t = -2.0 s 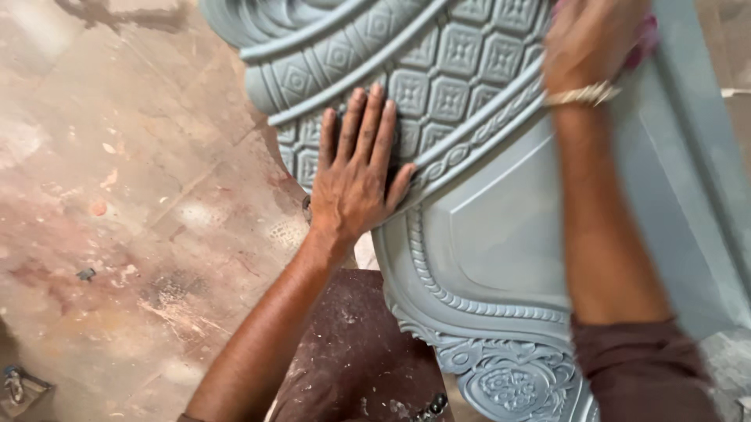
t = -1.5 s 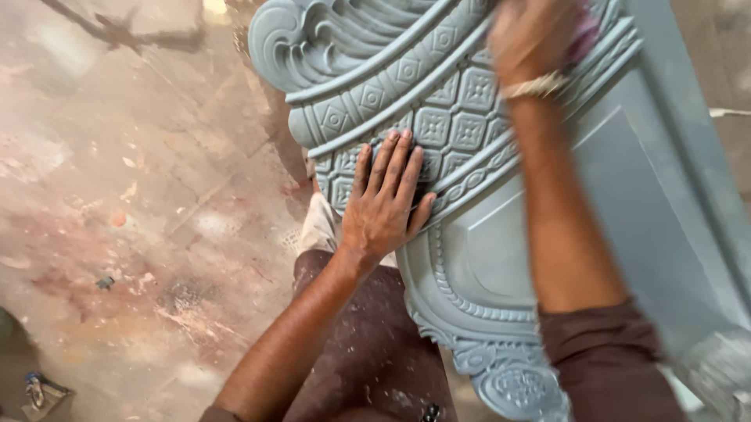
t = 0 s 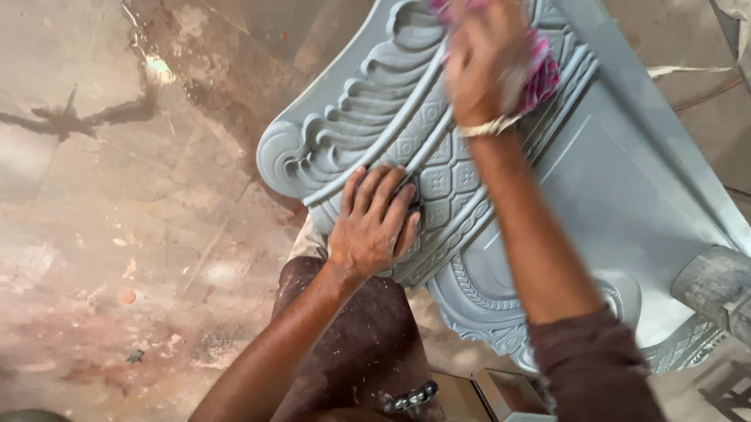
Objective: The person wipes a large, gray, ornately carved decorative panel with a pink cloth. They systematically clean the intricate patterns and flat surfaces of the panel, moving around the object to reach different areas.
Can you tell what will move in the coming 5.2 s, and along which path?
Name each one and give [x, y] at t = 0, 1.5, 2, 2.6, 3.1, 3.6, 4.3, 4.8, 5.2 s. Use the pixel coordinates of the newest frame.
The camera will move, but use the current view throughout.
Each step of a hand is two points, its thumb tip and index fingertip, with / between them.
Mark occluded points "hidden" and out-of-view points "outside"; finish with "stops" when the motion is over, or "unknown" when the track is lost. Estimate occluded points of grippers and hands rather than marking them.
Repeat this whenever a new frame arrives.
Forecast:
pink striped cloth: [528, 64] outside outside outside [525, 15] [557, 14] [305, 80] [308, 167] [359, 129]
left hand: [413, 216]/[407, 187] [476, 97]/[471, 38] [485, 86]/[471, 20] [480, 86]/[464, 22] [469, 83]/[458, 23] [468, 84]/[458, 36] [241, 184]/[229, 154] [253, 216]/[224, 172] [307, 210]/[278, 148]
right hand: [450, 35]/[446, 7] outside outside outside [508, 7]/outside outside [299, 130]/[278, 107] [285, 189]/[263, 185] [349, 159]/[356, 116]

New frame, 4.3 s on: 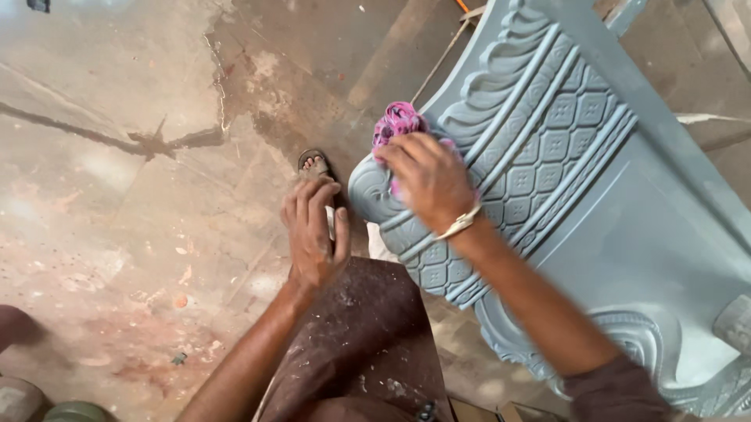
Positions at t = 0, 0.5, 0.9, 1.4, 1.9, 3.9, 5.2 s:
pink striped cloth: [401, 131] [394, 197] [443, 170] [488, 130] [447, 171] [604, 104] [465, 231]
left hand: [344, 209]/[338, 185] [347, 234]/[327, 198] [388, 231]/[371, 181] [400, 222]/[383, 168] [406, 220]/[386, 167] [466, 175]/[466, 128] [332, 212]/[339, 201]
right hand: [392, 169]/[379, 151] [373, 214]/[357, 210] [432, 193]/[441, 161] [470, 152]/[461, 124] [468, 145]/[457, 119] [543, 77]/[552, 53] [466, 216]/[468, 200]

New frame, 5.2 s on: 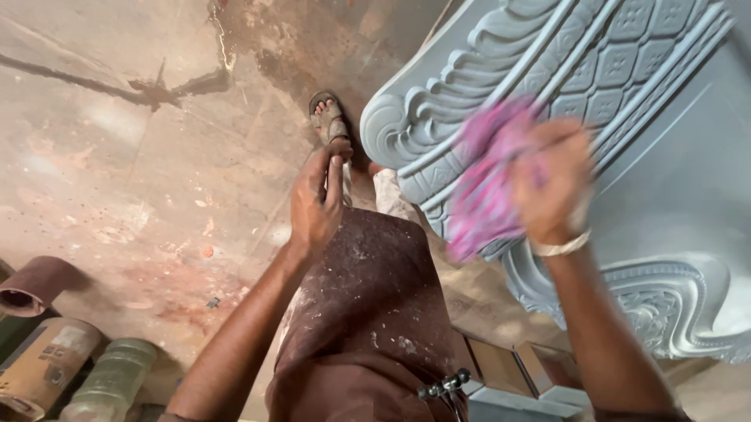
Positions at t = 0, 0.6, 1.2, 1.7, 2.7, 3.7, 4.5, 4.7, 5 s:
pink striped cloth: [493, 176] [513, 109] [506, 126] [537, 109] [595, 77] [603, 79] [631, 43] [631, 36] [625, 105]
left hand: [339, 159]/[346, 146] [403, 188]/[397, 184] [414, 192]/[426, 172] [468, 174]/[490, 139] [543, 103]/[560, 55] [546, 104]/[559, 58] [558, 99]/[574, 54] [557, 99]/[568, 55] [555, 103]/[562, 57]
right hand: [495, 158]/[498, 138] [531, 81]/[565, 53] [470, 184]/[510, 147] unknown

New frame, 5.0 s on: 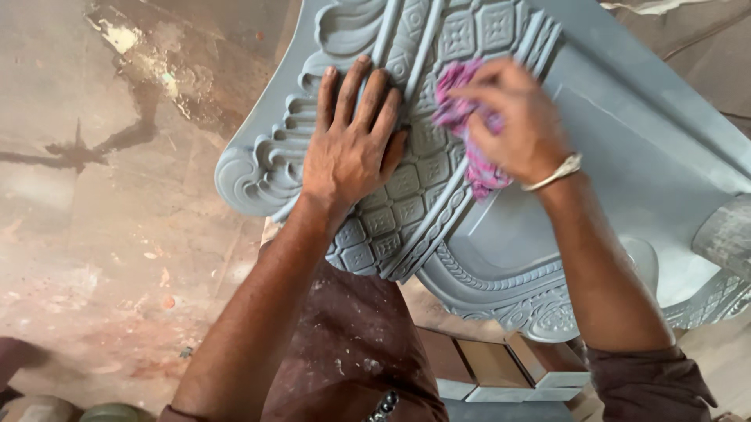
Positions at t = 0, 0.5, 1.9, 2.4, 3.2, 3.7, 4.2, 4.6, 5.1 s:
pink striped cloth: [469, 123] [453, 121] [473, 183] [476, 170] [502, 181] [518, 131] [468, 193] [454, 203] [476, 185]
left hand: [400, 131]/[392, 88] [370, 147]/[371, 104] [429, 105]/[430, 85] [443, 108]/[446, 99] [506, 88]/[513, 65] [420, 189]/[421, 179] [406, 264]/[412, 237] stops
right hand: [487, 96]/[469, 73] [445, 126]/[429, 118] [479, 170]/[480, 146] [477, 166]/[482, 144] [516, 148]/[524, 126] [522, 71]/[532, 71] [466, 167]/[464, 149] [454, 168]/[459, 162] [456, 177]/[454, 160]

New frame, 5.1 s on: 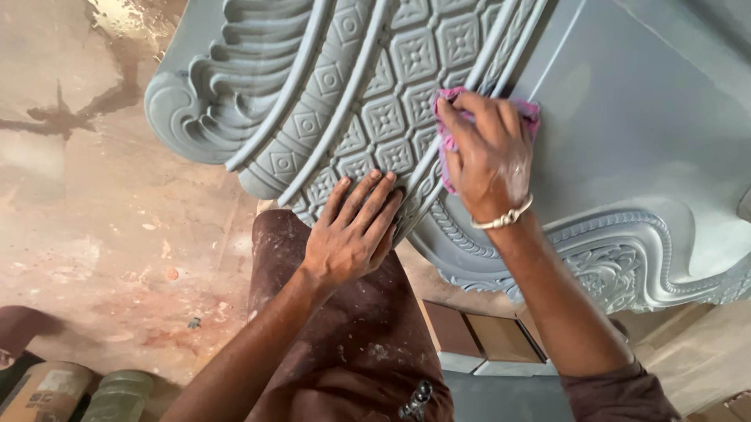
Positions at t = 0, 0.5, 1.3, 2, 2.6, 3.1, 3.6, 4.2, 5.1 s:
pink striped cloth: [472, 123] [441, 110] [446, 163] [407, 208] [388, 219] [400, 237] [401, 244] [413, 248] [413, 242]
left hand: [388, 223]/[394, 191] [390, 228]/[394, 193] [373, 245]/[386, 204] [319, 278]/[326, 236] [296, 271]/[292, 228] [312, 246]/[329, 216] [318, 224]/[337, 217] [315, 225]/[326, 218] [305, 227]/[333, 216]
right hand: [448, 114]/[444, 90] [425, 98]/[411, 72] [425, 152]/[408, 140] [376, 201]/[363, 188] [353, 215]/[340, 195] [388, 240]/[384, 217] [382, 241]/[379, 215] [400, 241]/[403, 218] [398, 236]/[402, 213]

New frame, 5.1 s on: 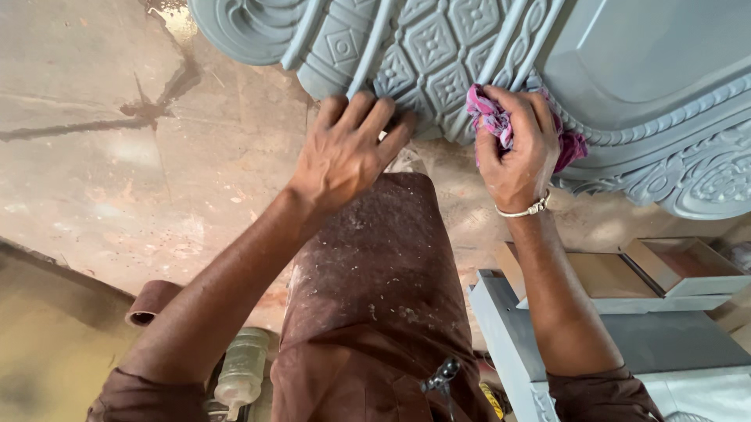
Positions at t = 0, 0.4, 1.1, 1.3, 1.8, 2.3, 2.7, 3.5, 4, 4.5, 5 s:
pink striped cloth: [510, 127] [521, 109] [521, 7] [459, 190] [654, 104] [565, 108] outside [732, 148] outside [692, 185] [684, 243]
left hand: [378, 132]/[407, 114] [367, 126]/[380, 118] [439, 142]/[443, 58] [428, 141]/[441, 55] [432, 137]/[443, 55] [497, 115]/[460, 32] [632, 158]/[644, 101] [627, 216]/[661, 182] [668, 204]/[678, 180] [709, 200]/[721, 190] outside
right hand: [489, 124]/[492, 90] [537, 67]/[545, 44] [506, 19]/outside [490, 156]/[484, 127] [632, 117]/[633, 91] [567, 143]/[591, 123] outside [699, 187]/[746, 157] [730, 209]/[744, 192] [694, 224]/[702, 198] [691, 257]/[688, 234]

